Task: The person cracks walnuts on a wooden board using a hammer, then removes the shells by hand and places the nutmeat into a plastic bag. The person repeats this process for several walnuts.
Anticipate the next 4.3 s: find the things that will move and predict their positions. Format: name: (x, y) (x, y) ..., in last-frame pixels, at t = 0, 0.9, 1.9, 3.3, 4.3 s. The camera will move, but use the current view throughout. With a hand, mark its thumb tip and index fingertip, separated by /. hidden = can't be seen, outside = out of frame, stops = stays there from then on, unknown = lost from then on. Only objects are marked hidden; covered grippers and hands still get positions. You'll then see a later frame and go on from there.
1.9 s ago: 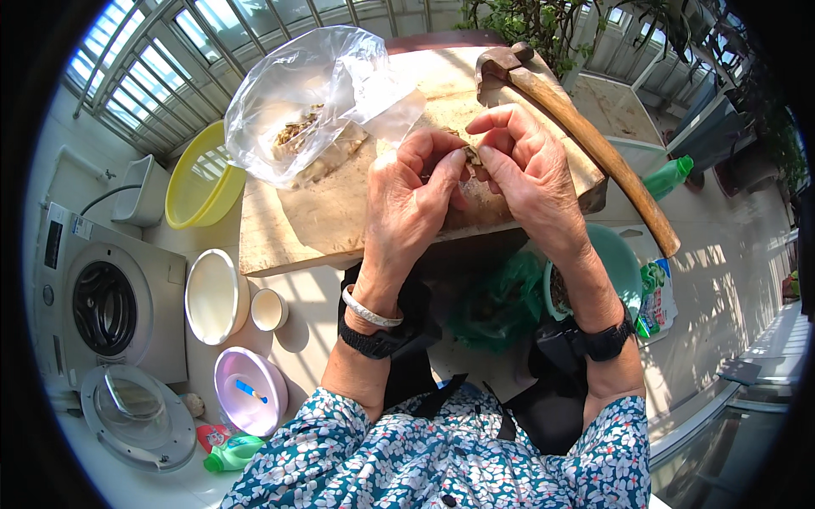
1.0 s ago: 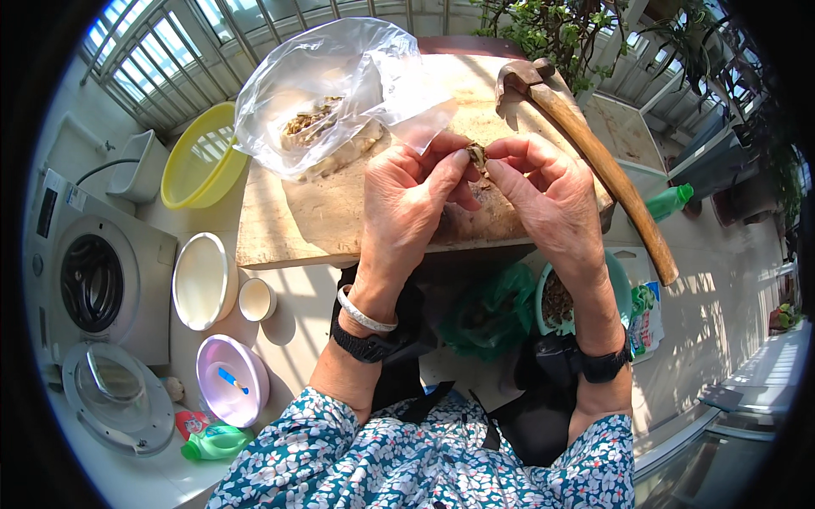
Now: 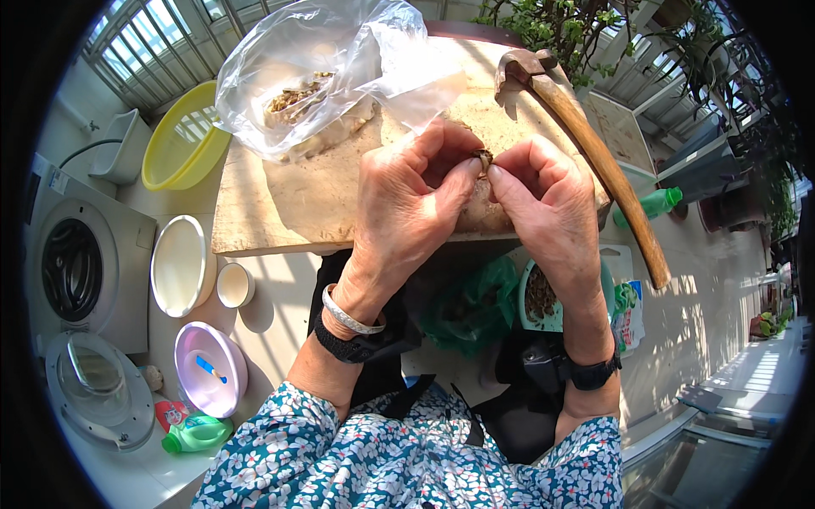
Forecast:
cracked walnut piece: (485, 160) (487, 165) (524, 140) (485, 139) (483, 146)
left hand: (476, 166)/(477, 149) (470, 169)/(480, 160) (515, 120)/(504, 139) (476, 121)/(483, 133) (471, 133)/(467, 151)
right hand: (491, 171)/(494, 178) (497, 172)/(497, 182) (538, 130)/(519, 158) (498, 141)/(490, 142) (496, 142)/(487, 143)

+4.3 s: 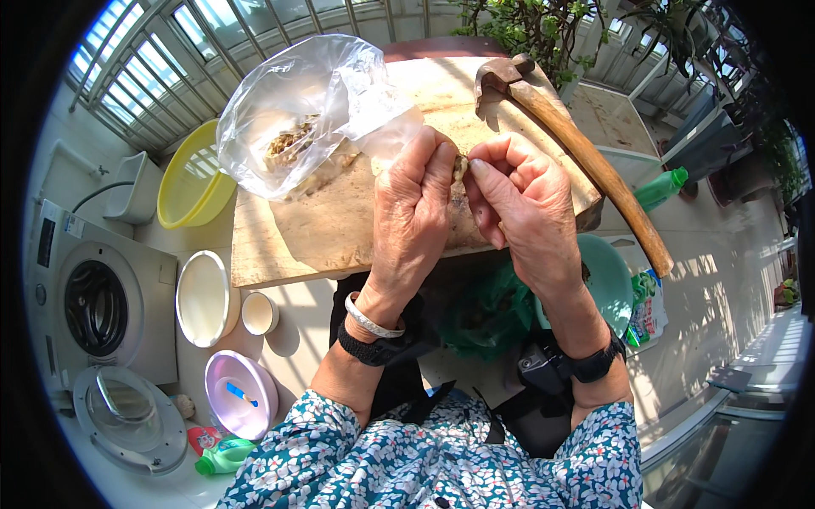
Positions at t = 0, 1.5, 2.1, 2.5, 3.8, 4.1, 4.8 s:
cracked walnut piece: (461, 164) (464, 169) (461, 168) (470, 159) hidden (510, 148) (472, 176)
left hand: (449, 153)/(449, 171) (453, 155)/(453, 173) (455, 146)/(463, 152) (478, 167)/(476, 150) (449, 170)/(467, 153) (429, 188)/(434, 161) (465, 185)/(462, 157)
right hand: (471, 159)/(464, 161) (468, 169)/(466, 168) (476, 164)/(471, 157) (490, 154)/(482, 160) unknown

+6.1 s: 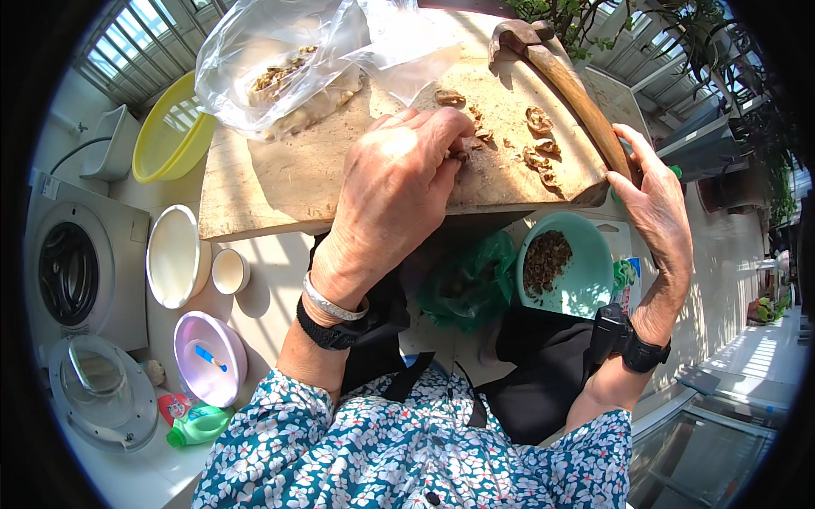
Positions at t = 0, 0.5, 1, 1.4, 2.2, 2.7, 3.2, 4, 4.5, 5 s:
claw hammer with wooden handle: (583, 107) (600, 136) (638, 210) (573, 255) (578, 254) (604, 241) (614, 134) (589, 120) (598, 115) (598, 115)
cracked walnut piece: (458, 151) (446, 153) (434, 154) (445, 158) (445, 153) (442, 151) (446, 145) (454, 135) (515, 109) (506, 112)
left hand: (451, 162)/(460, 144) (460, 163)/(470, 144) (449, 159)/(449, 139) (458, 166)/(452, 145) (453, 160)/(450, 145) (453, 161)/(452, 139) (456, 155)/(456, 145) (460, 144)/(455, 130) (507, 111)/(510, 99) (484, 105)/(505, 107)
right hand: (612, 176)/(619, 131) (614, 211)/(624, 151) (606, 370)/(641, 254) (564, 412)/(601, 305) (566, 419)/(606, 311) (581, 414)/(622, 302) (625, 208)/(629, 134) (610, 158)/(613, 120) (524, 119)/(516, 96) (548, 97)/(527, 97)

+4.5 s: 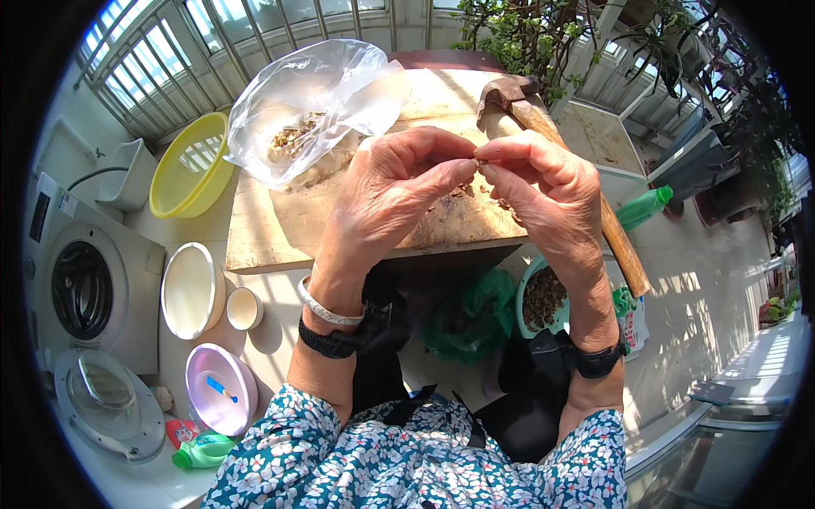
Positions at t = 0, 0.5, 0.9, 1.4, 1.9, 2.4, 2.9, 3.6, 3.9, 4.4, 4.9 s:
cracked walnut piece: (479, 162) (473, 165) (464, 169) (476, 166) (471, 170) (465, 156) (471, 171) (476, 184) (481, 176) (473, 178) (470, 178)
left hand: (470, 165)/(476, 153) (454, 162)/(473, 160) (448, 164)/(468, 163) (470, 177)/(476, 155) (464, 179)/(471, 158) (453, 164)/(469, 150) (457, 172)/(473, 169) (461, 179)/(471, 179) (442, 174)/(445, 170) (465, 182)/(466, 177) (465, 191)/(466, 177)
right hand: (486, 169)/(480, 150) (506, 148)/(491, 149) (488, 178)/(483, 183) (489, 158)/(477, 176) (482, 163)/(472, 169) (493, 157)/(486, 156) (482, 176)/(478, 157) (489, 180)/(480, 171) (496, 173)/(482, 165) (484, 182)/(473, 169) (475, 186)/(474, 173)

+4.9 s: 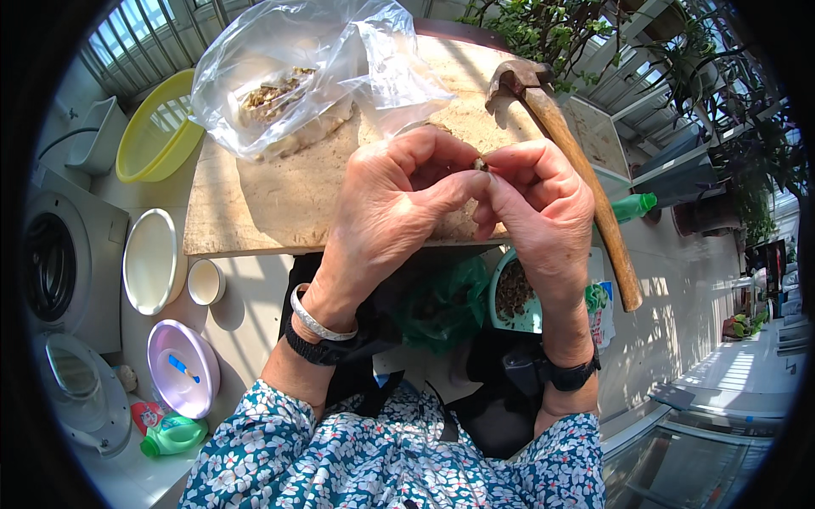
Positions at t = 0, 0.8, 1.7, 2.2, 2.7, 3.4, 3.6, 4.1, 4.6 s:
cracked walnut piece: (480, 165) (482, 166) (487, 168) (489, 165) (486, 166) (481, 179) (480, 180) (473, 151) (474, 161)
left hand: (474, 180)/(476, 164) (473, 174)/(473, 159) (471, 173)/(479, 158) (480, 174)/(484, 156) (479, 176)/(483, 163) (482, 188)/(492, 169) (484, 188)/(488, 170) (459, 155)/(478, 141) (462, 164)/(475, 145)
right hand: (485, 175)/(485, 161) (490, 169)/(489, 161) (508, 175)/(497, 165) (494, 176)/(503, 160) (485, 182)/(494, 151) (497, 179)/(499, 157) (489, 178)/(493, 151) (499, 153)/(495, 139) (486, 171)/(490, 164)

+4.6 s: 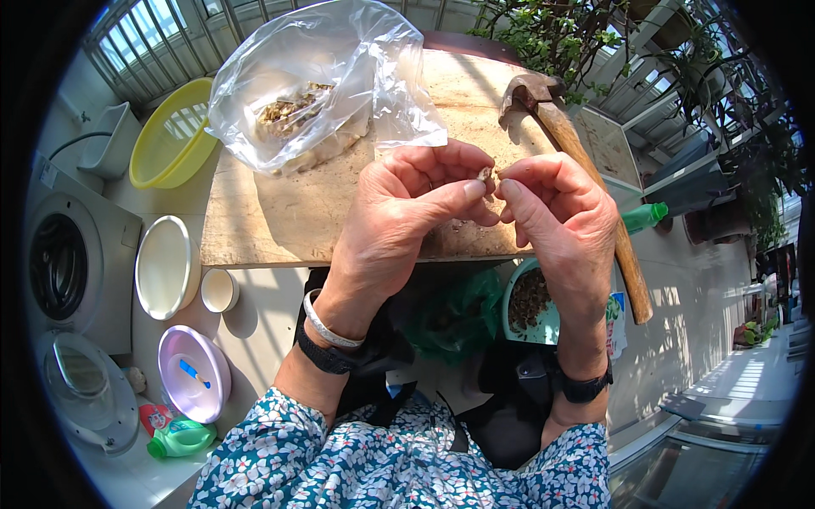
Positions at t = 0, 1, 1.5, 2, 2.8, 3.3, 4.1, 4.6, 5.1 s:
cracked walnut piece: (488, 178) (492, 182) (493, 180) (496, 179) (492, 189) (501, 181) (499, 180) (495, 182) (504, 190)
left hand: (477, 181)/(489, 162) (481, 195)/(486, 174) (486, 190)/(489, 177) (490, 190)/(486, 177) (482, 184)/(487, 183) (491, 188)/(489, 168) (492, 194)/(489, 180) (491, 195)/(487, 179) (491, 200)/(493, 187)
right hand: (500, 188)/(503, 181) (500, 188)/(494, 176) (500, 188)/(492, 189) (498, 190)/(495, 193) (501, 192)/(494, 194) (519, 184)/(509, 188) (507, 190)/(501, 191) (509, 187)/(502, 189) (515, 196)/(511, 200)

